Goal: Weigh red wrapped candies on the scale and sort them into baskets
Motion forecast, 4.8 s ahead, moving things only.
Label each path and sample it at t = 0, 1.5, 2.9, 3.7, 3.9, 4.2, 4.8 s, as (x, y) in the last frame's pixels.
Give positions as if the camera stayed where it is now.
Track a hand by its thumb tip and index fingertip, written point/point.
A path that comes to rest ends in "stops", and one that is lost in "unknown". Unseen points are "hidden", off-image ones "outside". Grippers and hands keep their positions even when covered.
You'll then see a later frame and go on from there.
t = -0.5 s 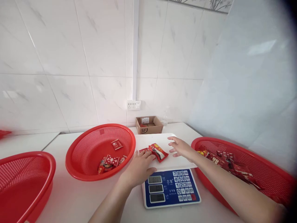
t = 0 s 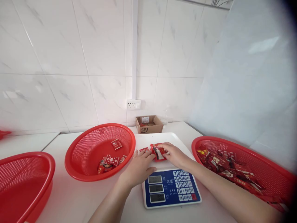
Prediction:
red and white wrapped candy: hidden hidden hidden hidden hidden (227, 168) (172, 136)
left hand: (155, 168)/(158, 157) (154, 155)/(156, 151) (155, 162)/(159, 156) (152, 158)/(154, 151) (152, 158)/(154, 151) (151, 158)/(154, 151) (153, 163)/(156, 156)
right hand: (164, 155)/(155, 148) (209, 160)/(206, 158) (178, 140)/(176, 141) (230, 158)/(226, 156) (228, 189)/(219, 180) (224, 171)/(224, 170) (171, 138)/(173, 140)

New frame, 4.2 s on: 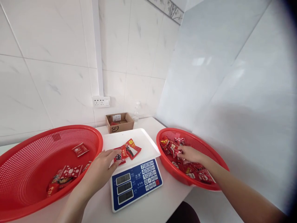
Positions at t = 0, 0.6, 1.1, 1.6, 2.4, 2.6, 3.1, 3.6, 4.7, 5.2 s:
red and white wrapped candy: (179, 152) (139, 133) (116, 141) stops
dark red wrapped candy: hidden hidden hidden hidden hidden hidden hidden hidden (169, 139) (140, 144)
right hand: (177, 155)/(177, 154) (139, 135)/(140, 136) (120, 145)/(119, 145) (137, 135)/(136, 135) (181, 166)/(179, 166) (184, 157)/(181, 157) (183, 153)/(179, 145) (180, 145)/(180, 141) (167, 139)/(163, 135) (148, 142)/(136, 138)

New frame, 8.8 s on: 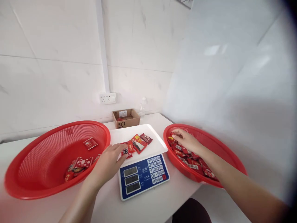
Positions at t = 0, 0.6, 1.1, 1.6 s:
dark red wrapped candy: (146, 138) (146, 138) (143, 139) (141, 142)
small red and yellow candy: (172, 137) (127, 137) (125, 139) (125, 139)
left hand: (125, 154)/(128, 147) (125, 157)/(129, 150) (125, 156)/(127, 149) (118, 147)/(120, 143)
right hand: (172, 136)/(171, 134) (129, 135)/(127, 133) (143, 135)/(140, 136) (155, 152)/(153, 152)

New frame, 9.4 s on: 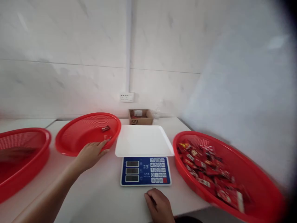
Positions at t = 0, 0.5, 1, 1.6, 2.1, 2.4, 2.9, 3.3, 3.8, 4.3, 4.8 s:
red packet with gold circle: hidden hidden hidden (197, 153) (144, 141) (141, 142) (127, 136) (130, 137) (128, 139) (127, 138) (124, 137)
left hand: (113, 147)/(113, 139) (135, 149)/(136, 138) (133, 150)/(135, 140) (133, 150)/(135, 141) (131, 151)/(134, 141) (131, 148)/(133, 140) (128, 138)/(129, 128) (131, 143)/(130, 128) (128, 139)/(131, 138) (130, 139)/(131, 136) (128, 139)/(126, 136)
right hand: (149, 197)/(149, 204) (203, 174)/(198, 174) (212, 177)/(211, 171) (193, 145)/(195, 152) (148, 140)/(148, 135) (147, 141)/(143, 138) (135, 133)/(136, 133) (134, 133)/(137, 133) (135, 134)/(136, 140) (130, 144)/(131, 143) (127, 142)/(129, 143)

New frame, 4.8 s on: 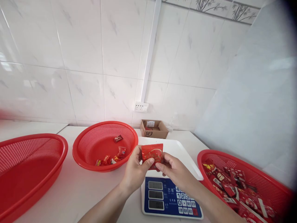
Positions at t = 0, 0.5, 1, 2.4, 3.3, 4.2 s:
red packet with gold circle: (152, 155) (155, 156) (154, 157) (143, 148) (161, 152) (161, 152)
left hand: (156, 157)/(151, 152) (159, 161)/(161, 161) (162, 161)/(164, 168) (139, 142)/(135, 134) (158, 158)/(151, 144) (159, 161)/(155, 148)
right hand: (155, 161)/(152, 160) (160, 160)/(160, 164) (159, 159)/(160, 165) (146, 163)/(146, 150) (246, 221)/(224, 190) (217, 201)/(207, 184)

